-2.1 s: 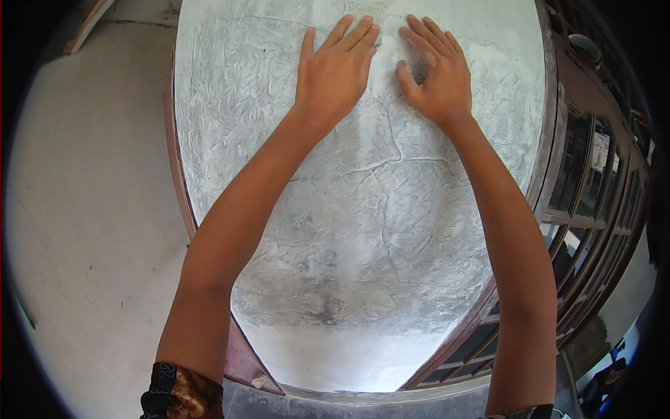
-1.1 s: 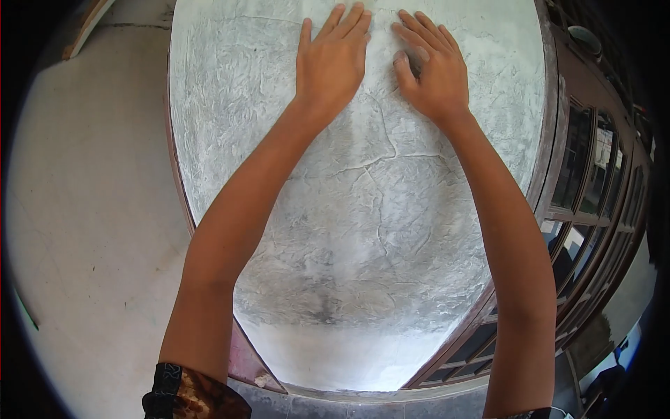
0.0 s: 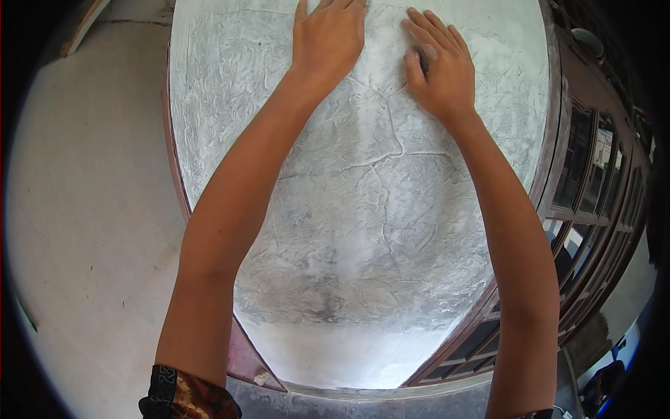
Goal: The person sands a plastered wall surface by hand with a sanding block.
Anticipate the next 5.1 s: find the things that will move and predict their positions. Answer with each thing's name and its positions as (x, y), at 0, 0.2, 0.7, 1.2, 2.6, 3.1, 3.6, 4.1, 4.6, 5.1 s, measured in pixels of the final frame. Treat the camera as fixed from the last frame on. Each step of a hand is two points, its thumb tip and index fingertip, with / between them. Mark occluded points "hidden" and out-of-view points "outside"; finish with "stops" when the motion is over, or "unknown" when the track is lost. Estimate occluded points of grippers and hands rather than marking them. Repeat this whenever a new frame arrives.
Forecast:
small grey sanding pad: (366, 50) (366, 49) (359, 10) (359, 19) (363, 17) (369, 14) (391, 26) outside (364, 13) (365, 15)
left hand: (364, 17)/outside (375, 57)/(376, 36) (365, 20)/(365, 1) (368, 34)/(369, 13) (369, 27)/(372, 6) (379, 31)/(379, 12) (378, 37)/(386, 10) (342, 31)/outside (337, 28)/outside (335, 30)/outside
right hand: (416, 51)/(408, 23) (416, 52)/(410, 25) (414, 54)/(411, 26) (413, 55)/(407, 26) (417, 55)/(404, 24) (415, 55)/(403, 25) (393, 54)/(394, 7) (374, 11)/outside (363, 34)/(362, 12) unknown

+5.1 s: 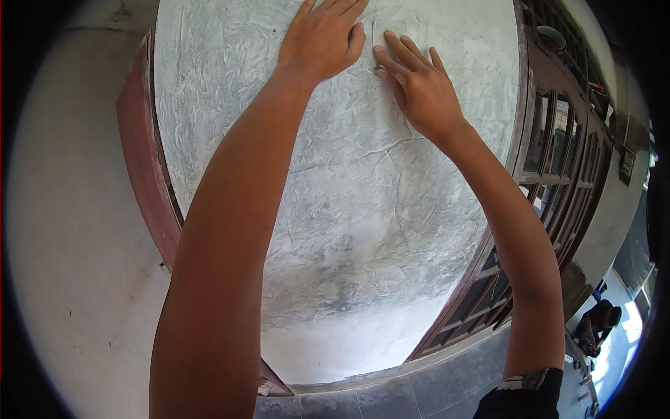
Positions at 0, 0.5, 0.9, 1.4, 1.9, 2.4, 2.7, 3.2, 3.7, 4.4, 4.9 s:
small grey sanding pad: (379, 13) (379, 15) (378, 14) (379, 7) (378, 44) (379, 24) (383, 51) (381, 23) (381, 7) (380, 7) (383, 24)

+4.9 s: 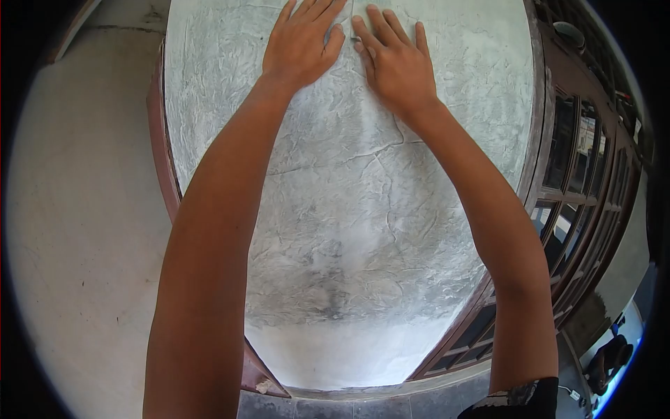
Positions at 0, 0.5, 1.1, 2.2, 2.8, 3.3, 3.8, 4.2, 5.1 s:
small grey sanding pad: (366, 22) (368, 51) (364, 13) hidden (369, 48) (364, 10) (361, 15) (362, 9) (370, 45)
right hand: (359, 47)/(358, 21) (360, 64)/(358, 38) (358, 29)/(359, 11) (365, 13)/(368, 4) (364, 59)/(362, 38) (362, 30)/(362, 12) (362, 40)/(362, 25) (362, 30)/(359, 15) (370, 60)/(362, 39)

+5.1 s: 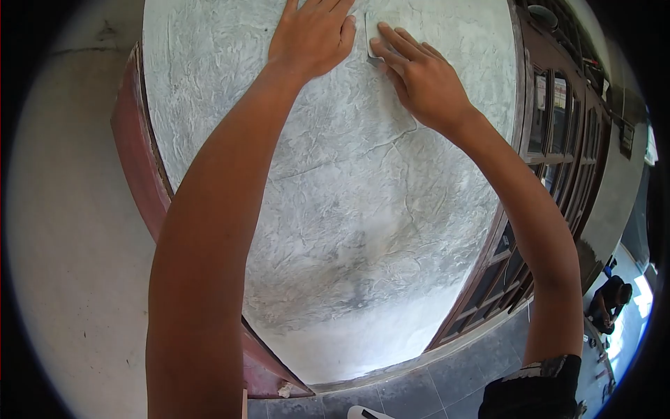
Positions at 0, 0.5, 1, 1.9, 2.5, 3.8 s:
small grey sanding pad: (382, 37) (382, 10) outside (375, 58) outside (381, 33)
right hand: (383, 52)/(373, 30) (387, 32)/(379, 17) (377, 7)/outside (373, 67)/(365, 45) (376, 16)/(367, 0) (382, 51)/(370, 29)

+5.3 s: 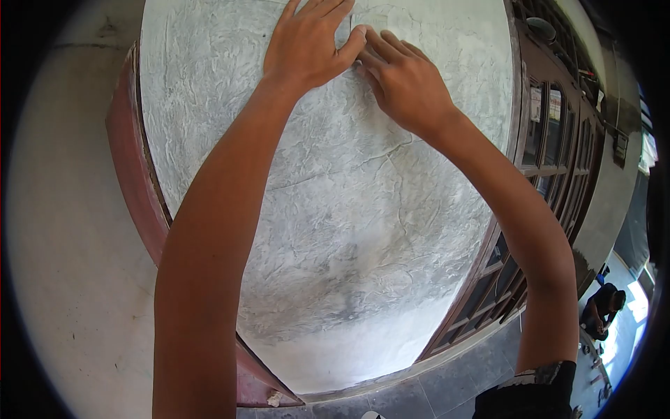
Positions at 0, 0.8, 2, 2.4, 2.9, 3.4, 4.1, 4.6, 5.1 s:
small grey sanding pad: (367, 38) (366, 42) (390, 22) (387, 19) (385, 1) (371, 36) (370, 8) (377, 49) (378, 17)
left hand: (353, 28)/outside (350, 26)/outside (343, 28)/outside (336, 29)/outside stops
right hand: (369, 60)/(359, 42) (370, 57)/(359, 32) (390, 42)/(379, 21) (391, 45)/(382, 22) (381, 24)/(378, 8) (374, 59)/(367, 40) (377, 38)/(364, 20) (381, 73)/(369, 51) (385, 45)/(370, 24)

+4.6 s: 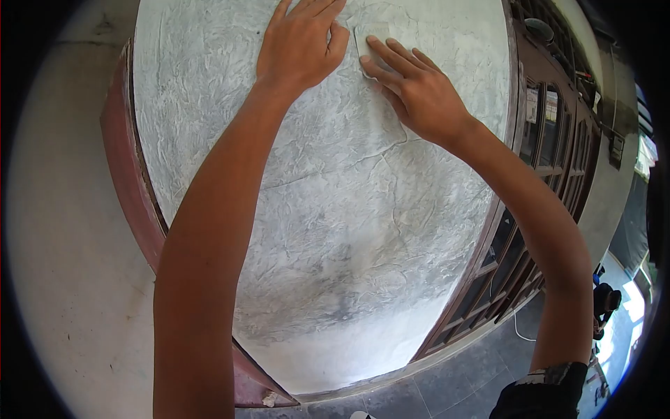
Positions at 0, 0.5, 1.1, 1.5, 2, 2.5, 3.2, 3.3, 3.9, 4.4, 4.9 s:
small grey sanding pad: (373, 47) (374, 15) (370, 39) (374, 14) (397, 18) (406, 55) (392, 4) (396, 45) (399, 13) (397, 16) (395, 18)
right hand: (377, 71)/(365, 49) (381, 43)/(366, 22) (374, 61)/(361, 38) (379, 20)/outside (423, 34)/(415, 6) (427, 33)/(417, 12) (424, 35)/(417, 14) (424, 37)/(418, 15) (425, 39)/(419, 17) (427, 39)/(422, 10) (425, 49)/(428, 18)

